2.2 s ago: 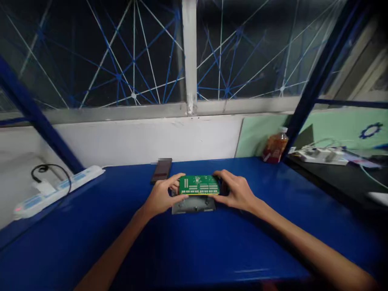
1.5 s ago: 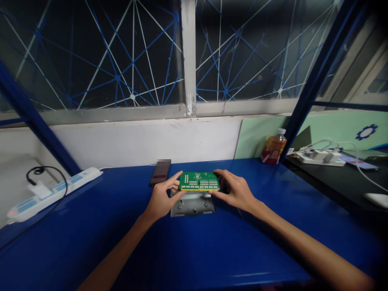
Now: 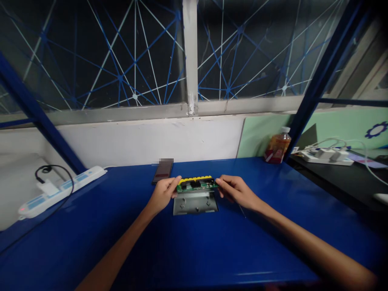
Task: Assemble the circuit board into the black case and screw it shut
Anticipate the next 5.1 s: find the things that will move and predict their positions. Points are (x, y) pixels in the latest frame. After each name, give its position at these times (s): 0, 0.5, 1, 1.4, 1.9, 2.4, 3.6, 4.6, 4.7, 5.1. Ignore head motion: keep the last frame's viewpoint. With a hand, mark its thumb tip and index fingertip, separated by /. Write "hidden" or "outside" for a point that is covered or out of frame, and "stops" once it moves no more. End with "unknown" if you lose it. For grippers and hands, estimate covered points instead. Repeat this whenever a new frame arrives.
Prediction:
green circuit board with yellow ports: (196, 185) (195, 193) (193, 188) (198, 186) (199, 183) (197, 182) (196, 204) stops
green and black screwdriver: (240, 208) (240, 208) (240, 208) (240, 208) (240, 208) (240, 208) (240, 208) (240, 208) (240, 208) (234, 191)
left hand: (180, 177)/(176, 194) (184, 184)/(180, 197) (179, 178)/(174, 190) (183, 184)/(180, 193) (182, 179)/(181, 188) (183, 186)/(184, 188) (183, 214)/(186, 195) (184, 213)/(188, 197) (184, 213)/(188, 196) (183, 212)/(188, 193)
right hand: (218, 181)/(222, 195) (217, 197)/(226, 209) (216, 195)/(222, 205) (220, 179)/(222, 188) (221, 178)/(220, 185) (217, 182)/(216, 178) (213, 216)/(209, 193) (213, 220)/(207, 193) (213, 211)/(209, 189) (222, 179)/(226, 173)

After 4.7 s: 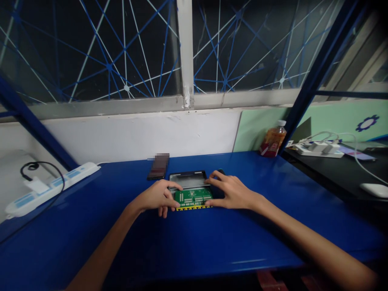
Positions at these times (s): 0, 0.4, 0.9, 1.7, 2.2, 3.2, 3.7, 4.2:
green and black screwdriver: (221, 173) (229, 185) (231, 174) (233, 164) (220, 170) (219, 172) stops
left hand: (180, 207)/(184, 190) (179, 206)/(185, 188) (183, 203)/(184, 189) (185, 203)/(186, 192) (201, 206)/(202, 198) (199, 198)/(199, 204) (199, 198)/(199, 204) (198, 196)/(196, 201)
right hand: (208, 204)/(205, 183) (218, 173)/(222, 167) (224, 162)/(226, 160) (230, 155)/(234, 147) (224, 159)/(227, 152) (223, 163)/(227, 152) (224, 164)/(228, 153) (222, 167)/(228, 154)

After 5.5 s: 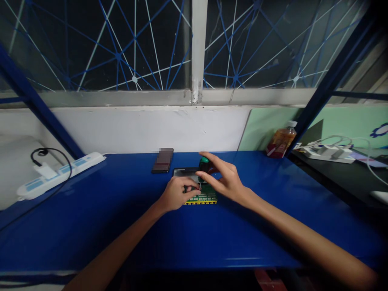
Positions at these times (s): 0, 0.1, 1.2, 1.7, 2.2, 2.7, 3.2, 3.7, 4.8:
right hand: (201, 176)/(200, 155) (200, 177)/(199, 156) (199, 175)/(193, 165) (199, 174)/(190, 155) (204, 171)/(190, 160) (195, 175)/(195, 163) (207, 173)/(192, 165) (196, 173)/(199, 165) (209, 177)/(195, 169)

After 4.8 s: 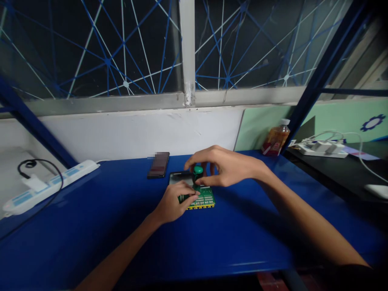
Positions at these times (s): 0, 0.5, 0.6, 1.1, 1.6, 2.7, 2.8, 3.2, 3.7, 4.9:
green and black screwdriver: (198, 176) (199, 174) (199, 174) (198, 175) (199, 174) (197, 175) (197, 175) (201, 168) (223, 160) (212, 163)
right hand: (203, 182)/(188, 174) (188, 180)/(195, 175) (191, 182)/(192, 173) (200, 180)/(188, 172) (193, 183)/(193, 175) (197, 184)/(195, 177) (195, 184)/(196, 178) (199, 172)/(198, 165) (217, 158)/(222, 155) (211, 161)/(211, 155)

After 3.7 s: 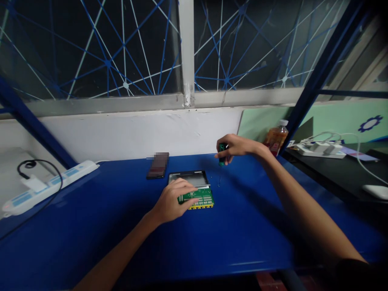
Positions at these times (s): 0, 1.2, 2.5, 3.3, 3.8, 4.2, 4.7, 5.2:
green and black screwdriver: (222, 160) (211, 163) (202, 161) (199, 160) (207, 161) (206, 162) stops
left hand: (198, 200)/(199, 192) (198, 199)/(199, 192) (192, 186)/(195, 189) (193, 187)/(198, 189) (192, 189)/(198, 186) (199, 210)/(201, 192) stops
right hand: (216, 159)/(220, 156) (209, 161)/(210, 156) (202, 157)/(204, 150) (198, 161)/(194, 141) (204, 160)/(204, 152) (203, 165)/(204, 157) (203, 165)/(203, 158) (201, 170)/(204, 160)

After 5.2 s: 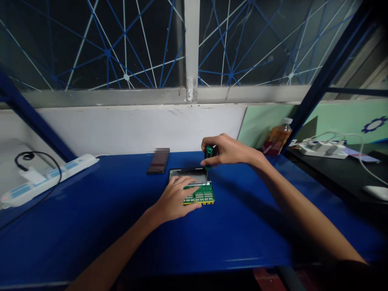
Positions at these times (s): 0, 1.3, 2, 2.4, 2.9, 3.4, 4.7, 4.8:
left hand: (200, 206)/(202, 190) (209, 181)/(207, 175) (211, 178)/(213, 177) stops
right hand: (204, 166)/(206, 156) (206, 168)/(205, 158) (215, 164)/(203, 158) (202, 161)/(207, 160) (215, 165)/(203, 158) (207, 163)/(208, 158) (212, 165)/(207, 156) (214, 165)/(207, 158)

